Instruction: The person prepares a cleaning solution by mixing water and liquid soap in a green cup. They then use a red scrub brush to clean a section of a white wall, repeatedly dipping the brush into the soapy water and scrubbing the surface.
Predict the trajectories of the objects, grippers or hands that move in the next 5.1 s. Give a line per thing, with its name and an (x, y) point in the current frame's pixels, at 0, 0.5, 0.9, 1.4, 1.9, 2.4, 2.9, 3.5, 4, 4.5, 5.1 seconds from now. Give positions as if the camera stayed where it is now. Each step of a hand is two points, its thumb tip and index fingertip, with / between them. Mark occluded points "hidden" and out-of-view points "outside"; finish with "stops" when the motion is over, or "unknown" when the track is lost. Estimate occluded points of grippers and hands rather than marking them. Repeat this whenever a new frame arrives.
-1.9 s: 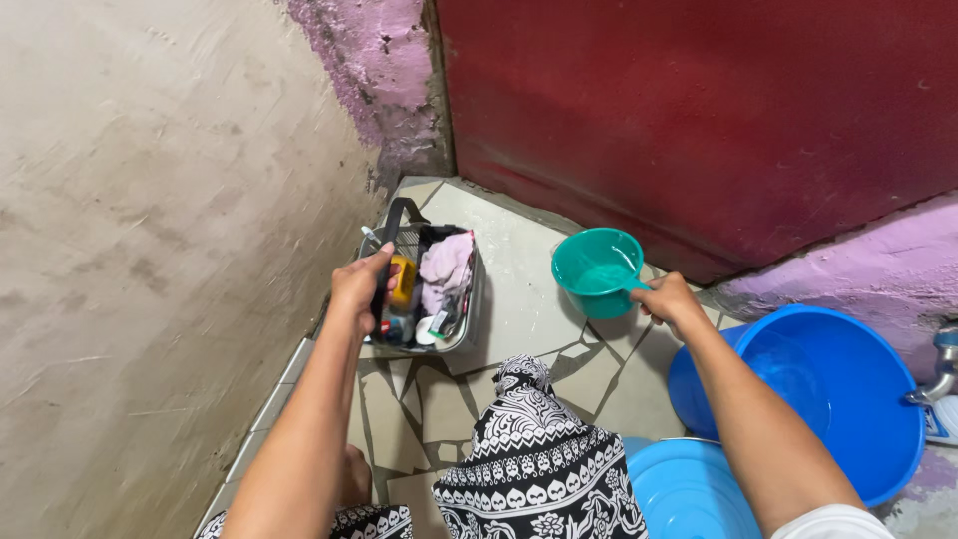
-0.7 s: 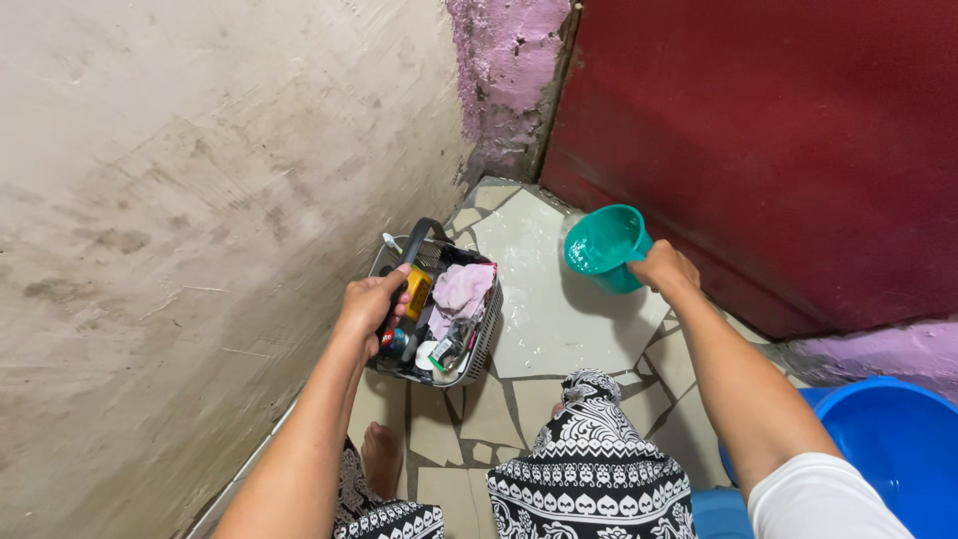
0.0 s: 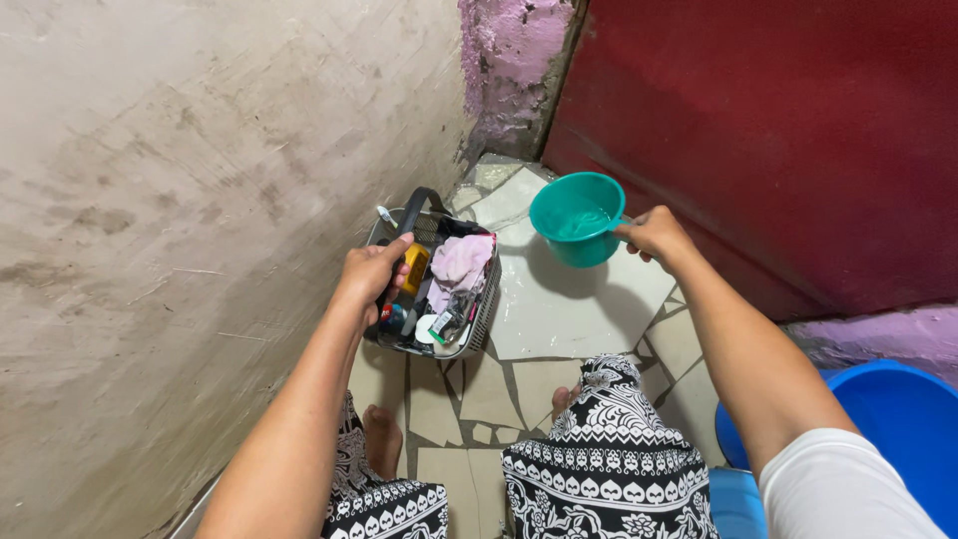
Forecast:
gray plastic caddy basket: (428, 284) (437, 283) (438, 282) (450, 282) (486, 239) (501, 214) (497, 214) (497, 214) (514, 214) (519, 221) (519, 221)
green cup with handle: (578, 216) (636, 280) (595, 245) (604, 227) (634, 246) (628, 238) (615, 252) (615, 239) (615, 239) (627, 247) (585, 193)
yellow pump soap bottle: (415, 268) (419, 271) (423, 275) (450, 264) (471, 256) (482, 241) (493, 225) stops
left hand: (409, 237)/(403, 259) (416, 235)/(408, 258) (422, 240)/(412, 262) (447, 264)/(450, 262) (487, 222)/(486, 214) (500, 200)/(500, 192) (468, 220)/(464, 218) (470, 268)/(478, 279) (470, 261)/(462, 254) (467, 251)/(445, 247) (411, 243)/(409, 236)
right hand: (610, 230)/(623, 245) (664, 298)/(684, 287) (629, 264)/(643, 275) (627, 246)/(638, 265) (644, 271)/(647, 291) (633, 272)/(630, 287) (611, 304)/(608, 309) (603, 262)/(606, 244) (522, 270)/(525, 245) (619, 304)/(629, 314) (639, 249)/(658, 241)

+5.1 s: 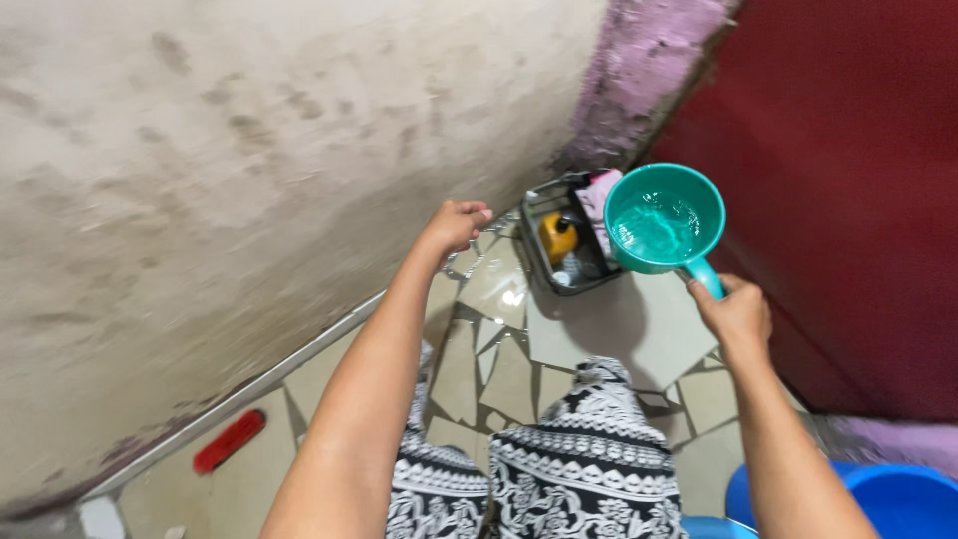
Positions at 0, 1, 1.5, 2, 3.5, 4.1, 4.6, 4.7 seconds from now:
green cup with handle: (663, 220) (154, 489) (165, 492) (175, 497) (315, 376) (457, 279) (444, 296) (429, 298)
red scrub brush with black back: (229, 442) (259, 439) (259, 437) (262, 457) (353, 382) (415, 326) (428, 321) (432, 321)
left hand: (489, 216)/(486, 210) (250, 434)/(261, 421) (235, 445)/(255, 450) (235, 469)/(211, 453) (274, 415)/(290, 409) (358, 344)/(376, 340) (379, 314)/(397, 327) (386, 313)/(401, 326)
right hand: (691, 285)/(709, 284) (280, 424)/(300, 403) (281, 427)/(296, 395) (308, 426)/(315, 399) (399, 342)/(416, 326) (507, 278)/(527, 269) (500, 306)/(525, 297) (488, 305)/(508, 301)

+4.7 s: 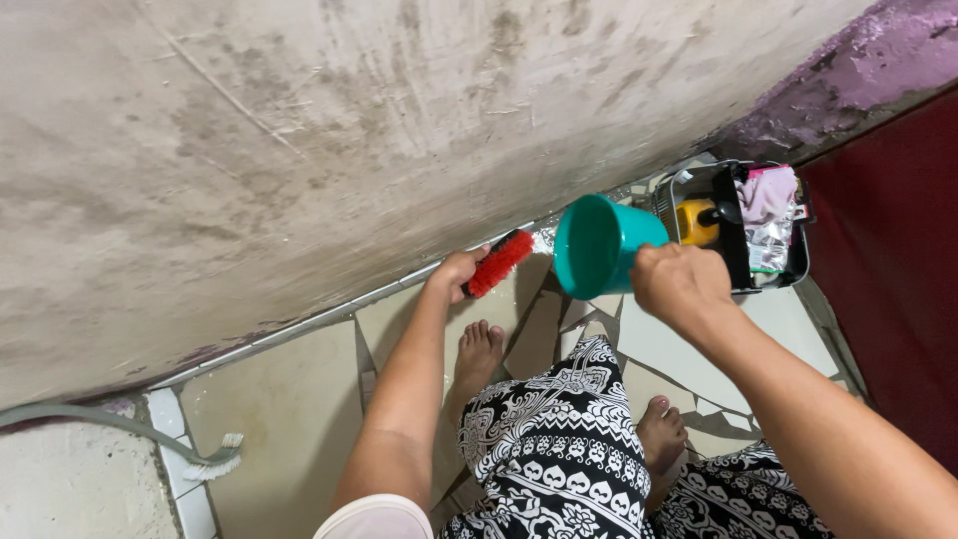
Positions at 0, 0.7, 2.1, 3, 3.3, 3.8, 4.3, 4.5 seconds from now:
green cup with handle: (602, 247) (750, 274) outside outside outside outside outside outside
red scrub brush with black back: (498, 264) (602, 229) (849, 405) (834, 385) (854, 396) (883, 405) outside outside
left hand: (489, 245)/(498, 262) (552, 244)/(566, 223) (725, 372)/(749, 347) (718, 353)/(737, 325) (731, 362)/(751, 336) (760, 367)/(766, 331) (858, 399)/(868, 373) (876, 394)/(892, 366)
right hand: (637, 269)/(658, 271) (801, 325)/(815, 355) outside outside outside outside outside outside

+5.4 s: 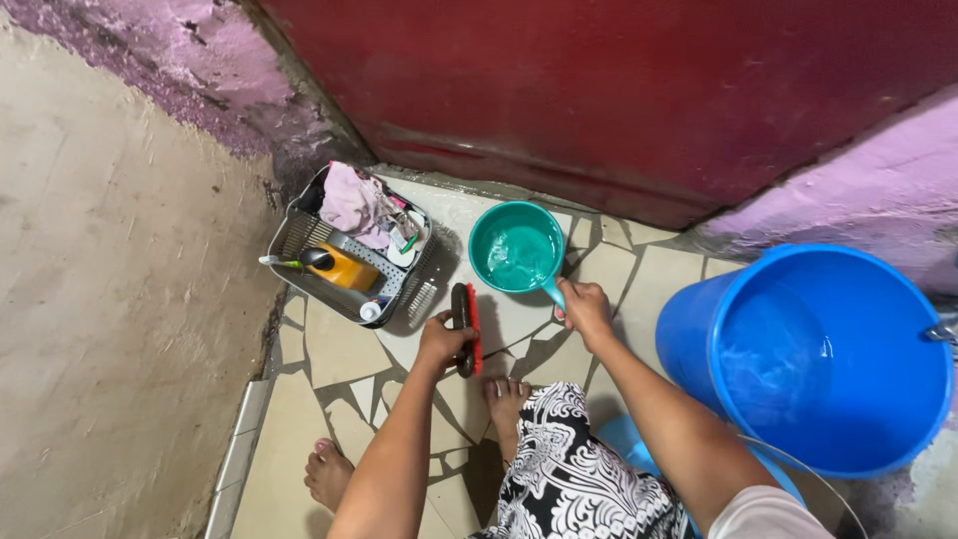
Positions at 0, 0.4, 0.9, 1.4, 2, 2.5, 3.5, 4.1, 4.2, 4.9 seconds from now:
green cup with handle: (516, 249) (514, 257) (496, 255) (489, 271) (475, 266) stops
red scrub brush with black back: (467, 329) (458, 329) (454, 327) (443, 336) (420, 331) stops
yellow pump soap bottle: (343, 268) (343, 268) (343, 268) (343, 268) (343, 268) (362, 276) (527, 272) (548, 291) (547, 297) (542, 310)
left hand: (474, 335)/(454, 312) (469, 335)/(443, 320) (468, 333)/(439, 317) (463, 345)/(436, 343) (445, 308)/(436, 288) (333, 269)/(333, 252) (520, 290)/(478, 230) (546, 337)/(520, 294) (548, 341)/(526, 301) (554, 345)/(525, 321)
right hand: (559, 280)/(555, 305) (546, 298)/(552, 312) (537, 302)/(540, 313) (532, 313)/(538, 323) (527, 302)/(541, 294) (510, 296)/(508, 281) (494, 289)/(532, 232) (519, 308)/(580, 228) (522, 315)/(552, 235) (507, 328)/(524, 247)

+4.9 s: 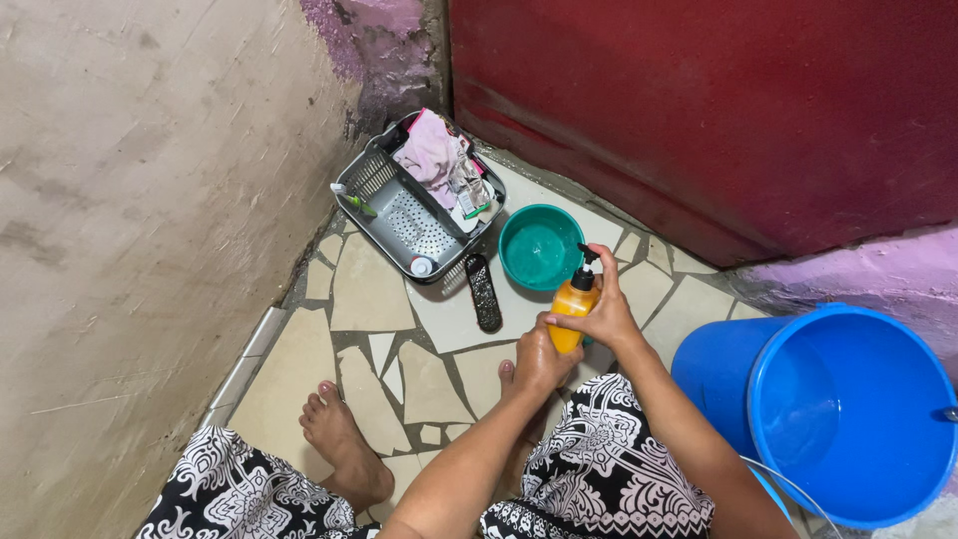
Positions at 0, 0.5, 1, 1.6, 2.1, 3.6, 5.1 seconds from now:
green cup with handle: (540, 247) (540, 247) (540, 247) (540, 247) (540, 247) (539, 246) (556, 303)
yellow pump soap bottle: (572, 313) (571, 312) (572, 311) (570, 315) (571, 316) (383, 193) (430, 221)
left hand: (579, 348)/(555, 318) (583, 344)/(556, 313) (586, 344)/(557, 311) (585, 347)/(554, 313) (584, 348)/(554, 313) (408, 207)/(369, 200) (475, 332)/(457, 298)
right hand: (547, 318)/(590, 244) (548, 315)/(577, 246) (549, 311)/(580, 248) (548, 315)/(576, 252) (548, 312)/(580, 253) (552, 271)/(566, 235) (603, 324)/(599, 305)

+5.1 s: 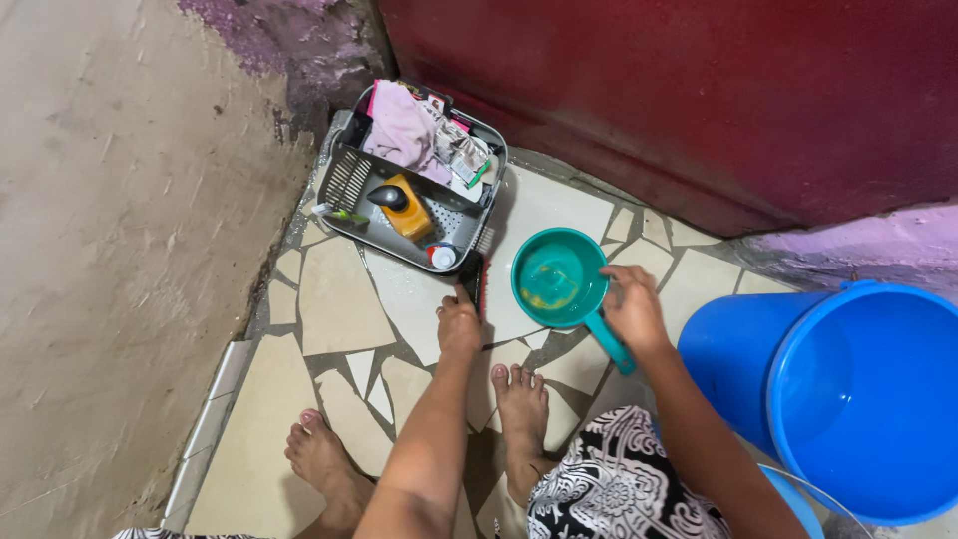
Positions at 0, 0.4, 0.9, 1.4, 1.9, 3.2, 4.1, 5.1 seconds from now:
green cup with handle: (560, 279) (562, 278) (562, 278) (562, 278) (562, 278) (562, 278) (562, 278) (496, 308)
red scrub brush with black back: (476, 290) (496, 317) (504, 314) (502, 316) (500, 314) (499, 316) (544, 298) (500, 306)
left hand: (477, 317)/(453, 282) (498, 354)/(483, 314) (497, 355)/(489, 309) (498, 358)/(482, 309) (496, 357)/(483, 306) (493, 358)/(480, 308) (541, 325)/(528, 281) (468, 334)/(454, 351)
right hand: (615, 296)/(608, 276) (535, 302)/(527, 278) (545, 301)/(534, 281) (542, 285)/(548, 283) (535, 279)/(540, 276) (546, 302)/(549, 292) (589, 278)/(605, 256) (503, 217)/(517, 217)

